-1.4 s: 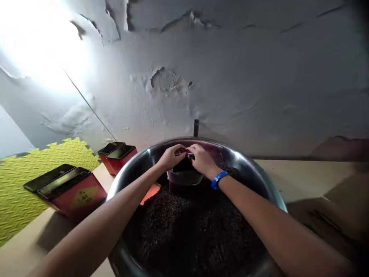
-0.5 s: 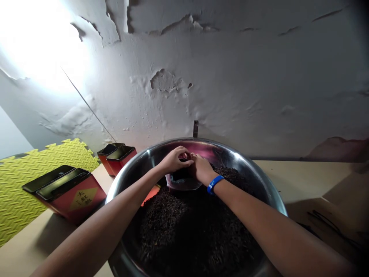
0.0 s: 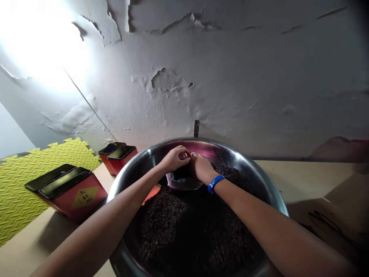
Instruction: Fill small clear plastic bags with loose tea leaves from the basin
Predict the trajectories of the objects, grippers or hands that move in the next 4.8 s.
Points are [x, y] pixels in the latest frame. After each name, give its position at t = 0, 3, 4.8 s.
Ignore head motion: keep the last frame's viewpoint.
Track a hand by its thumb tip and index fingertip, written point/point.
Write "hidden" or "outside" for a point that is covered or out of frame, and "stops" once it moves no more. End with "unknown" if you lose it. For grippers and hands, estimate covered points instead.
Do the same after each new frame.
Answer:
left hand: [190, 159]/[191, 156] [184, 161]/[189, 159] [177, 155]/[182, 154]
right hand: [191, 163]/[189, 160] [329, 223]/[334, 198] [187, 151]/[190, 152]

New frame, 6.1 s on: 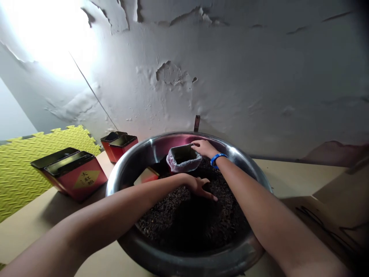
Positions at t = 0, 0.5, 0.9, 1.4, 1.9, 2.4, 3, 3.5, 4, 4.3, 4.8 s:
handful of dark tea leaves: hidden [211, 182] [188, 144] [186, 143] stops
left hand: [217, 202]/[209, 180] [214, 194]/[214, 176] [194, 152]/[194, 144] [193, 147]/[191, 140] [192, 145]/[189, 140] [193, 145]/[189, 141] [193, 145]/[189, 140] [192, 145]/[189, 139] [191, 145]/[189, 140] [191, 146]/[190, 142] [190, 147]/[190, 146]

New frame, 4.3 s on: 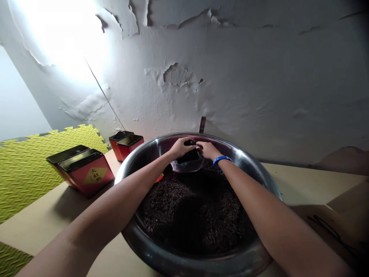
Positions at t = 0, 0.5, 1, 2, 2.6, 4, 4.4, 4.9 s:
left hand: [197, 147]/[195, 143] [195, 148]/[195, 147] [197, 148]/[197, 147] [194, 147]/[195, 149] [193, 147]/[196, 147] stops

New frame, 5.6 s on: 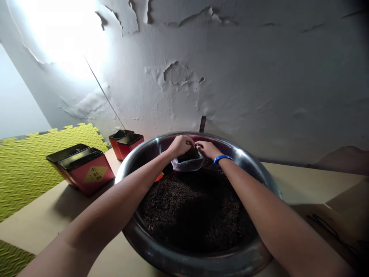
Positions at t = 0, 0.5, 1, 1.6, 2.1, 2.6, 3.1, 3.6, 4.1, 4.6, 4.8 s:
left hand: [188, 146]/[194, 148] [192, 145]/[195, 144] [191, 145]/[195, 145] [190, 146]/[195, 145] [191, 146]/[195, 145] [210, 173]/[213, 178] [214, 193]/[204, 187] [215, 194]/[208, 195] [206, 202]/[207, 194] [211, 216]/[212, 207] [214, 228]/[217, 223]

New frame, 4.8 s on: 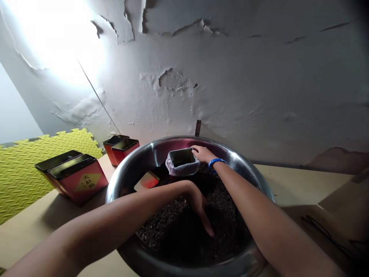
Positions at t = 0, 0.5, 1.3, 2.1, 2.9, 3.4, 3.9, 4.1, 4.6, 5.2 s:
handful of dark tea leaves: hidden hidden [204, 189] [200, 179] [195, 162] [188, 152] [187, 148] [185, 146] [181, 144] [180, 144]
left hand: [209, 235]/[212, 229] [208, 233]/[212, 227] [209, 203]/[212, 189] [215, 175]/[216, 176] [203, 155]/[207, 158] [196, 146]/[195, 147] [196, 151]/[192, 147] [195, 150]/[191, 147] [190, 145]/[188, 144] [189, 144]/[187, 142]
right hand: [193, 151]/[190, 148] [193, 152]/[190, 148] [193, 152]/[190, 149] [192, 152]/[190, 149] [193, 154]/[190, 156] [194, 154]/[193, 156] unknown

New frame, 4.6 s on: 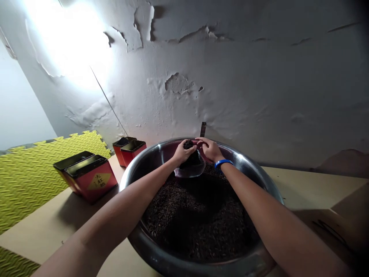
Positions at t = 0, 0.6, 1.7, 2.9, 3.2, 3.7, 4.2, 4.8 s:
right hand: [204, 145]/[196, 139] [201, 149]/[192, 144] [201, 149]/[194, 149] [199, 149]/[191, 146] [199, 149]/[192, 146] [199, 150]/[192, 145] [199, 149]/[191, 145] [198, 151]/[191, 149]

